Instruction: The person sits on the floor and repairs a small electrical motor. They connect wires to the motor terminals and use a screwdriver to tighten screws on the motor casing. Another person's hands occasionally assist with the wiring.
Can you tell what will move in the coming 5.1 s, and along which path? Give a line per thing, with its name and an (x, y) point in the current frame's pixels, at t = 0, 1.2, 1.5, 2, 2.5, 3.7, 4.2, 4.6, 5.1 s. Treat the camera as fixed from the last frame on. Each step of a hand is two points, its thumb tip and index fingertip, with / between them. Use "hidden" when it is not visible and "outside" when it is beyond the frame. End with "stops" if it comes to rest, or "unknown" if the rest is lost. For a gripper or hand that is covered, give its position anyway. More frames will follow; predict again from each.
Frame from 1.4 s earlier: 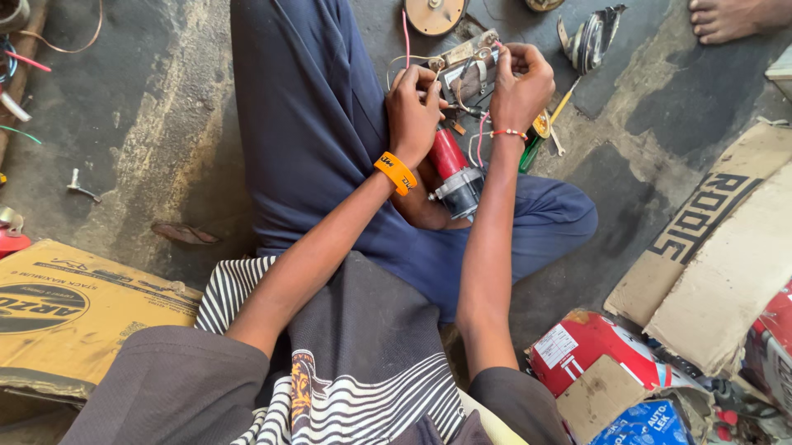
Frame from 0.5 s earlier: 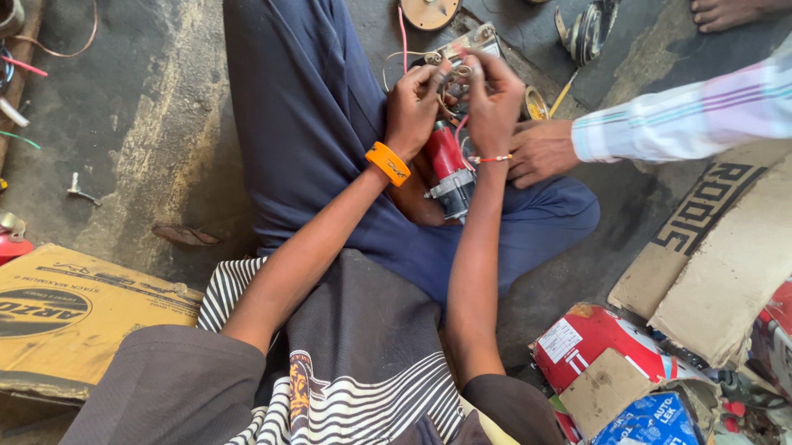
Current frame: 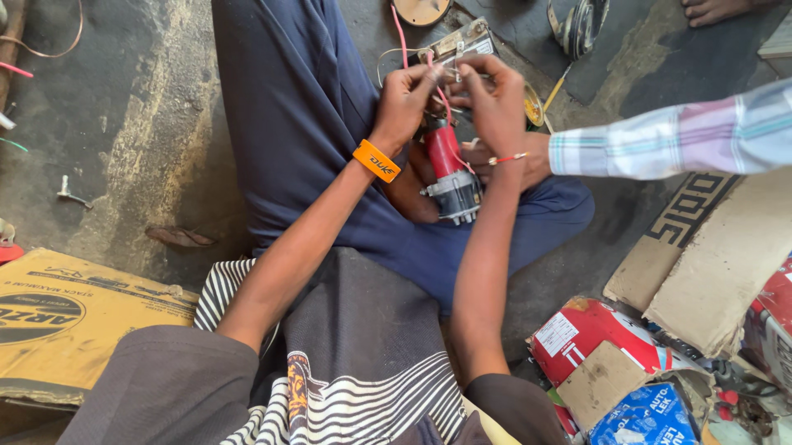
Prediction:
red and black motor with attached wires: (449, 171) (458, 174) (467, 174) (466, 164) (462, 166) (463, 166) (468, 171) (469, 182) (467, 187)
left hand: (439, 68)/(447, 87) (438, 72)/(443, 85) (439, 82)/(443, 89) (424, 55)/(431, 78) (431, 58)/(434, 84) (440, 71)/(443, 89) (444, 135)/(446, 153) (460, 111)/(478, 139) (508, 118)/(518, 120)
right hand: (462, 68)/(455, 67) (539, 66)/(531, 74) (545, 74)/(536, 75) (485, 65)/(478, 56) (492, 50)/(485, 45) (488, 138)/(492, 138) (546, 127)/(532, 122) (546, 103)/(543, 86) (545, 119)/(531, 110)

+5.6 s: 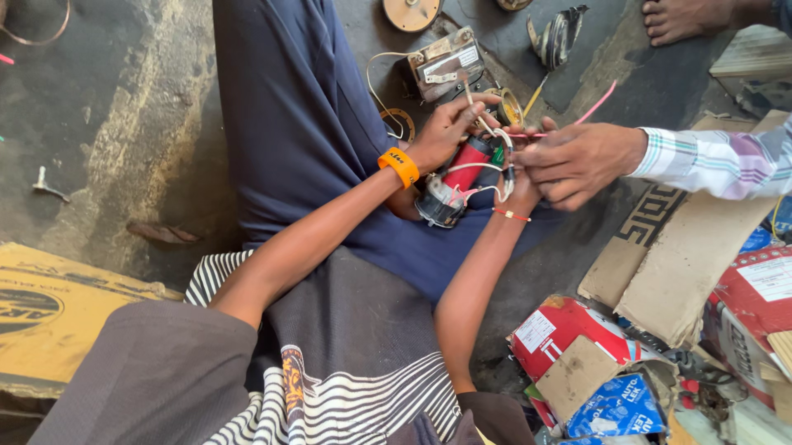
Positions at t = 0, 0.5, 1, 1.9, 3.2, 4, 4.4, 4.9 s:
red and black motor with attached wires: (455, 182) (458, 184) (454, 179) (451, 178) (446, 163) (444, 160) stops
thin pale yellow battery wire: (370, 62) (370, 62) (370, 62) (370, 62) (363, 74) (366, 55) (390, 52) hidden
left hand: (480, 107)/(499, 101) (488, 106)/(504, 113) (472, 105)/(488, 114) (465, 93)/(472, 87) (407, 60)/(396, 65) (409, 70)/(398, 79) (392, 54)/(381, 65) (405, 45)/(401, 41)
right hand: (547, 126)/(531, 114) (554, 137)/(549, 122) (548, 126)/(540, 115) (540, 97)/(529, 76) (472, 34)/(477, 38) (512, 36)/(508, 45) (529, 51)/(518, 60) (491, 58)/(485, 59)

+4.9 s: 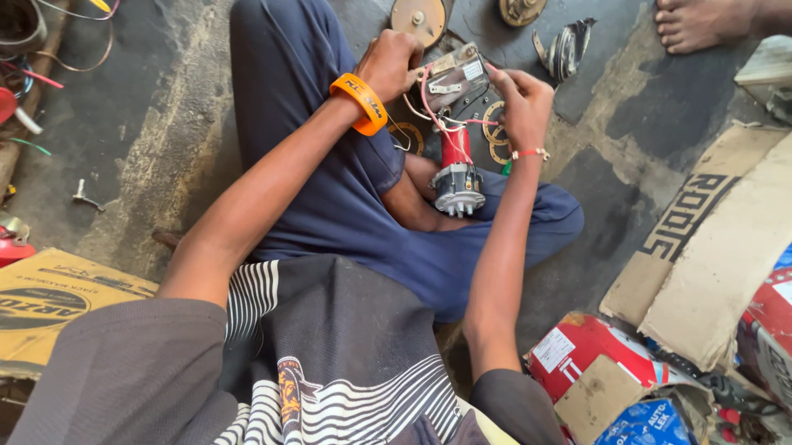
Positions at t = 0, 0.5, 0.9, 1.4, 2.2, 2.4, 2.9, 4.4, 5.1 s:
right hand: (499, 78)/(493, 79) (485, 52)/(490, 59) (483, 61)/(485, 67) (489, 53)/(490, 59) (482, 60)/(485, 65) stops

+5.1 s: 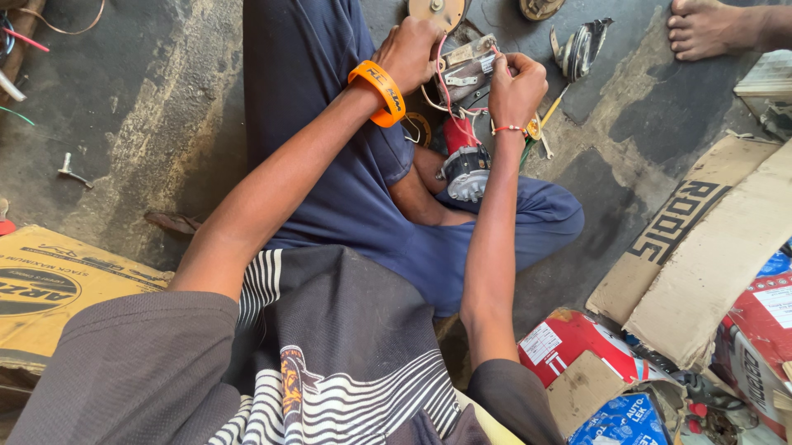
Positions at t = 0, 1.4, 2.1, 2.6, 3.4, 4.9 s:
right hand: (501, 54)/(504, 59) (501, 57)/(504, 60) (503, 55)/(505, 58) (502, 55)/(504, 60) (503, 54)/(505, 60) (472, 174)/(500, 163)

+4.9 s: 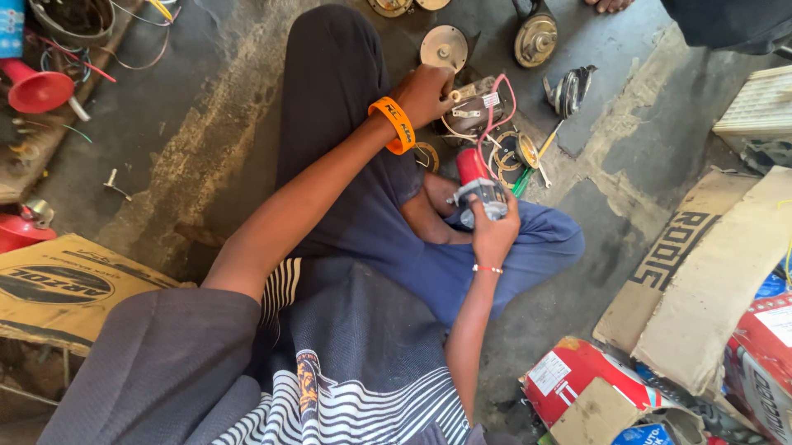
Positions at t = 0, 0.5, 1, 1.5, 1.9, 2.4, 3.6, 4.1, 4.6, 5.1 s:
red and black motor with attached wires: (478, 185) (496, 224) (615, 230) (670, 123) (667, 106) (636, 120) stops
open round horn body with orange interior: (523, 151) (523, 151) (523, 151) (523, 151) (523, 151) (523, 151) (518, 145) (514, 143) (506, 160) (461, 178)
thin pale yellow battery wire: (442, 109) (448, 119) (421, 97) stops
left hand: (450, 97)/(443, 92) (465, 128)/(450, 120) (427, 127)/(423, 125) (402, 95)/(398, 95) (405, 95)/(402, 97) (406, 93)/(401, 97) outside (386, 105)/(356, 41) (480, 172)/(470, 143) (462, 148)/(470, 162)
right hand: (474, 196)/(500, 186) (495, 232)/(514, 221) (599, 232)/(616, 228) (625, 121)/(668, 129) (620, 108)/(660, 112) (608, 148)/(620, 148) (521, 148)/(538, 145) (532, 144)/(535, 147) (515, 175)/(521, 165) (517, 193)/(510, 182)

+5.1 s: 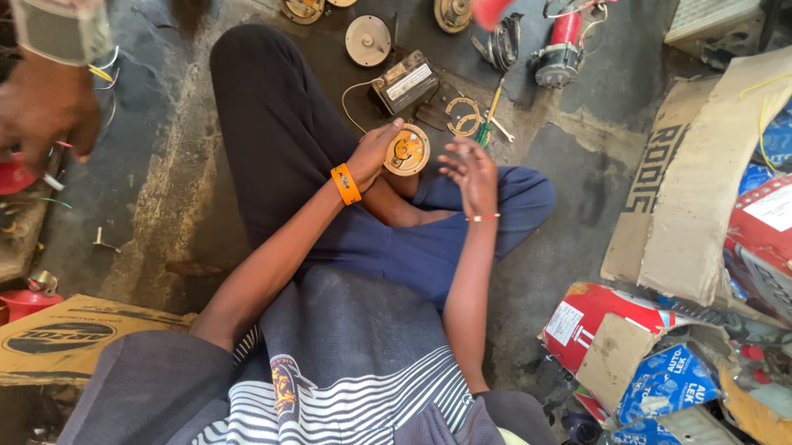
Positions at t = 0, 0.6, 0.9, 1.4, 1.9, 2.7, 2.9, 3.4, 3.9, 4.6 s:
open round horn body with orange interior: (406, 150) (397, 150) (397, 134) (453, 140) (449, 143) (457, 133) stops
small dark piece of sandpaper: (428, 117) (428, 117) (428, 117) (428, 117) (315, 118) (402, 147) (384, 125) (349, 100) (363, 111) (381, 77)
left hand: (399, 122)/(414, 134) (395, 126)/(406, 133) (392, 106)/(404, 118) (420, 87)/(421, 95) (327, 91)/(334, 93) (402, 141)/(400, 126) (380, 129)/(374, 97) (342, 110)/(346, 83) (362, 126)/(366, 105) (382, 87)/(388, 71)
right hand: (465, 149)/(457, 141) (485, 122)/(484, 120) (471, 125)/(466, 122) (436, 153)/(455, 122) (437, 141)/(457, 117) (413, 146)/(409, 134) (478, 116)/(474, 97) outside outside (563, 51)/(550, 55)

